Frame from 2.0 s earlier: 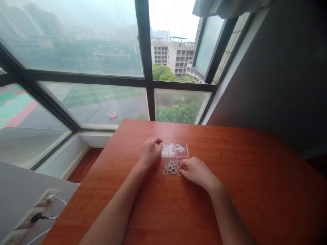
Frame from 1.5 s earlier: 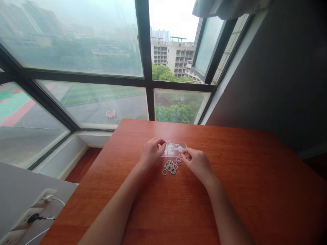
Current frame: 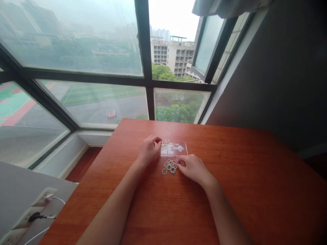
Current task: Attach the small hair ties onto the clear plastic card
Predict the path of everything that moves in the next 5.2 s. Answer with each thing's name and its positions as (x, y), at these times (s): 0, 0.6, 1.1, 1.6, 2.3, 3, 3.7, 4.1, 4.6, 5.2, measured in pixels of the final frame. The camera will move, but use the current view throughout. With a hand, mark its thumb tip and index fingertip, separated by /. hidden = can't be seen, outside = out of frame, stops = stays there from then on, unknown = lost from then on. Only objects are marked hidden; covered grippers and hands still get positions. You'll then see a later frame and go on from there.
yellow hair tie: hidden (176, 162) (179, 154) (179, 153) (163, 143) hidden hidden hidden hidden hidden
yellow hair tie: hidden hidden hidden hidden hidden hidden (169, 166) (170, 158) (176, 152) (164, 143)
left hand: (160, 143)/(161, 143) (161, 143)/(163, 144) (163, 144)/(165, 145) (177, 155)/(178, 156) (161, 142)/(162, 143) (160, 143)/(162, 143) (161, 143)/(163, 143) (165, 144)/(167, 144) (176, 152)/(175, 154) (161, 143)/(162, 144)
right hand: (179, 164)/(178, 167) (179, 164)/(178, 167) (181, 157)/(180, 158) (182, 153)/(181, 155) (178, 156)/(177, 156) (168, 168)/(168, 170) (172, 167)/(172, 170) (169, 160)/(170, 162) (178, 151)/(177, 153) (183, 158)/(181, 161)

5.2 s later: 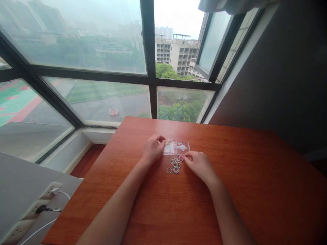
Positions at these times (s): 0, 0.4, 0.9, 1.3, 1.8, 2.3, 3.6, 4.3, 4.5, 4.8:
pink hair tie: hidden hidden (178, 162) (176, 159) (177, 160) (173, 145) (172, 143) (172, 143) hidden hidden
pink hair tie: hidden hidden hidden hidden hidden hidden (178, 157) (181, 154) (180, 151) (180, 150)
left hand: (164, 142)/(165, 142) (164, 142)/(166, 143) (165, 144)/(167, 144) (166, 145)/(168, 145) (166, 145)/(168, 145) (171, 147)/(172, 147) (166, 143)/(168, 141) (167, 144)/(168, 142) (172, 145)/(173, 144) (178, 152)/(180, 153)
right hand: (185, 157)/(184, 159) (181, 160)/(180, 161) (180, 164)/(180, 166) (179, 161)/(177, 160) (180, 162)/(177, 162) (180, 154)/(180, 155) (181, 159)/(180, 159) (182, 157)/(181, 158) (182, 152)/(182, 154) (182, 152)/(181, 152)

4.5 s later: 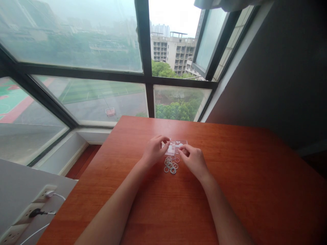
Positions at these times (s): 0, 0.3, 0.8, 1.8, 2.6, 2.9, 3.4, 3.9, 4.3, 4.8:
pink hair tie: (178, 150) (177, 149) (170, 142) hidden hidden hidden hidden hidden hidden hidden
pink hair tie: hidden hidden (176, 157) (177, 149) (177, 149) (171, 142) hidden hidden hidden hidden
pink hair tie: hidden hidden hidden hidden hidden hidden (179, 160) (178, 160) (178, 147) (174, 144)
left hand: (169, 144)/(170, 143) (176, 151)/(177, 152) (168, 141)/(168, 140) (175, 149)/(176, 150) (174, 150)/(176, 151) (169, 142)/(169, 142) (164, 141)/(165, 141) (164, 142)/(166, 142) (175, 147)/(176, 147) (173, 144)/(173, 146)
right hand: (180, 151)/(179, 153) (180, 150)/(179, 150) (179, 157)/(178, 158) (180, 151)/(180, 152) (180, 150)/(179, 150) (177, 157)/(175, 157) (181, 159)/(180, 162) (181, 159)/(181, 160) (183, 150)/(182, 151) (182, 151)/(181, 150)

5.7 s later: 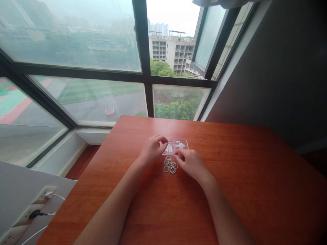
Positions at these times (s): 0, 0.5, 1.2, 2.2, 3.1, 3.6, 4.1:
pale green hair tie: hidden hidden (172, 161) (170, 159) (174, 150) (166, 146) (166, 149)
left hand: (166, 144)/(168, 144) (162, 149)/(164, 150) (164, 151)/(166, 153) (160, 148)/(162, 150) (169, 150)/(171, 152) (163, 148)/(164, 151) (160, 146)/(163, 147)
right hand: (177, 157)/(175, 158) (174, 164)/(173, 166) (174, 162)/(173, 163) (171, 160)/(170, 161) (176, 151)/(177, 152) (175, 153)/(174, 153) (172, 165)/(168, 167)

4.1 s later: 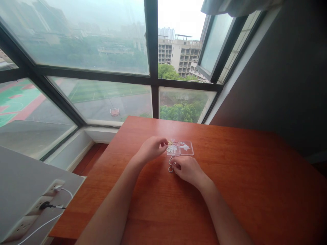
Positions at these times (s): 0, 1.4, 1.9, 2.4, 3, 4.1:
pale green hair tie: (172, 163) (177, 154) (169, 148) (170, 151) hidden hidden
pale green hair tie: (171, 169) (171, 169) (171, 169) (171, 169) (173, 148) (172, 151)
left hand: (165, 146)/(167, 147) (173, 156)/(176, 158) (166, 148)/(168, 148) (166, 146)/(168, 148) (170, 149)/(171, 151) (169, 148)/(169, 150)
right hand: (176, 166)/(172, 167) (177, 157)/(177, 158) (176, 160)/(175, 163) (173, 168)/(173, 169) (180, 156)/(179, 156) (182, 156)/(180, 156)

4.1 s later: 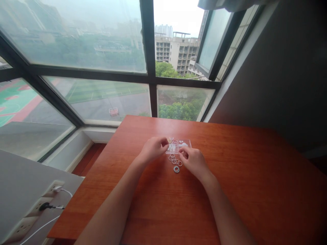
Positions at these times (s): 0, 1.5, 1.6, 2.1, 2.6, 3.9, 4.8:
pale green hair tie: (179, 153) (179, 149) (178, 148) (170, 146) (168, 148) hidden hidden
pale green hair tie: hidden hidden hidden hidden (177, 158) (178, 150) (167, 148)
left hand: (168, 147)/(168, 148) (170, 144)/(170, 146) (174, 146)/(174, 148) (169, 146)/(169, 148) (163, 144)/(164, 145) (178, 150)/(177, 154) (162, 142)/(163, 143)
right hand: (181, 154)/(179, 154) (181, 151)/(180, 152) (181, 150)/(181, 151) (182, 150)/(181, 151) (179, 157)/(178, 160) (179, 149)/(179, 151) (178, 165)/(173, 166)

